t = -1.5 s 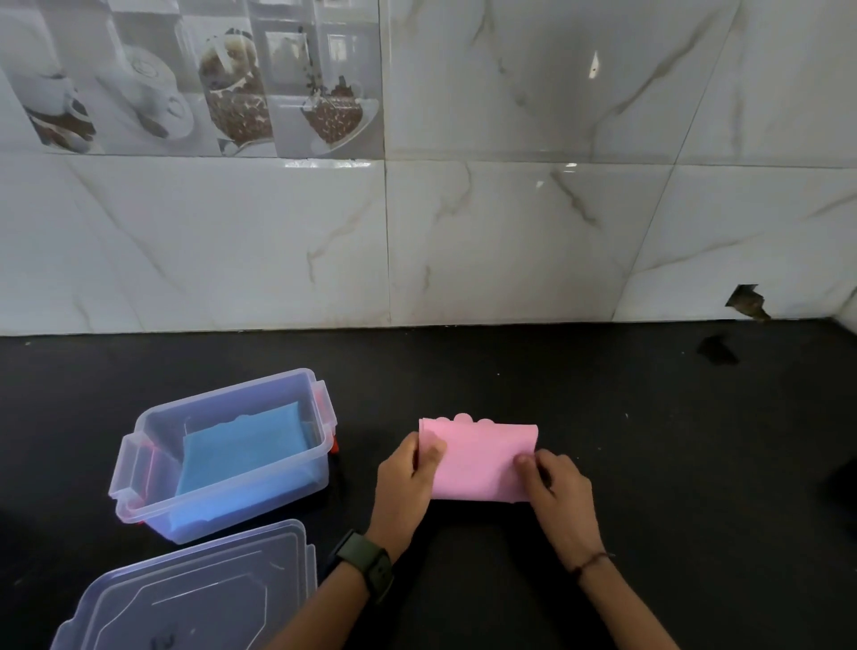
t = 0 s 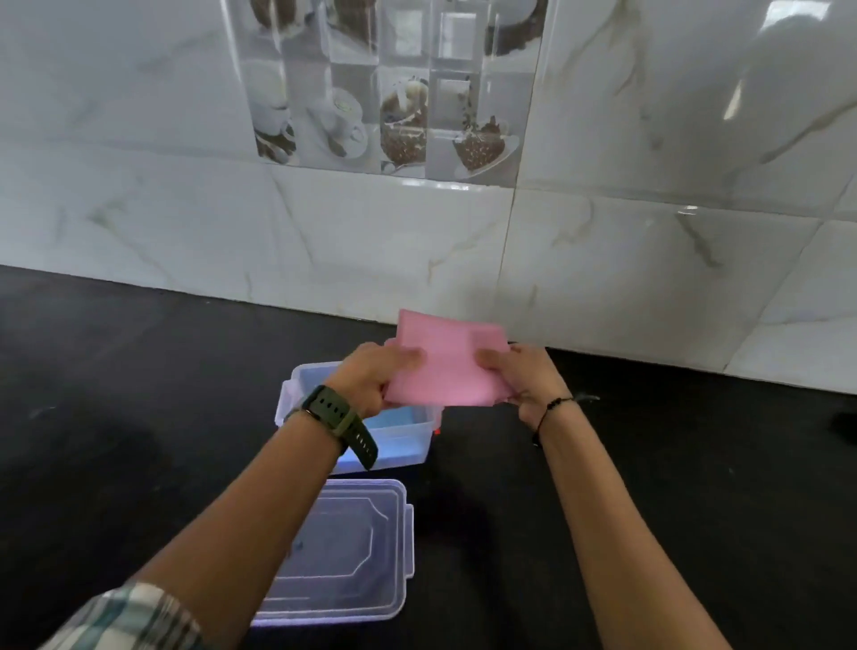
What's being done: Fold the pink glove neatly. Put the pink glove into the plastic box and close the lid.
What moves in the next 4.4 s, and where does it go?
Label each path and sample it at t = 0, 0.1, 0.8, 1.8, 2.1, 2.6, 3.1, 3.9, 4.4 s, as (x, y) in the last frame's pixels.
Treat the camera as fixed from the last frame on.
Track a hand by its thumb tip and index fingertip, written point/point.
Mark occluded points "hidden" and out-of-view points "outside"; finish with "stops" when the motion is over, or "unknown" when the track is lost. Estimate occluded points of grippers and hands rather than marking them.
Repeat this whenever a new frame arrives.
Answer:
pink glove: (449, 360) (399, 353) (365, 405) (357, 405) (357, 405) (357, 405) (357, 405) (403, 425) (517, 307)
clear plastic box: (375, 426) (375, 426) (375, 426) (375, 426) (375, 426) (375, 426) (375, 426) (406, 442) (517, 321)
clear plastic lid: (328, 551) (328, 551) (328, 551) (319, 549) (339, 522) (363, 383) (360, 396) (406, 422) (518, 305)
left hand: (424, 359)/(421, 357) (370, 357)/(372, 350) (329, 386)/(340, 361) (193, 627)/(232, 581) (234, 546)/(246, 547) (279, 343)/(273, 344) (284, 373)/(287, 376) (334, 380)/(339, 394) (461, 270)/(456, 280)
right hand: (476, 357)/(480, 360) (428, 350)/(428, 347) (386, 386)/(390, 359) (416, 592)/(389, 569) (430, 526)/(418, 529) (415, 350)/(433, 365) (422, 357)/(419, 366) (472, 385)/(466, 393) (578, 289)/(578, 304)

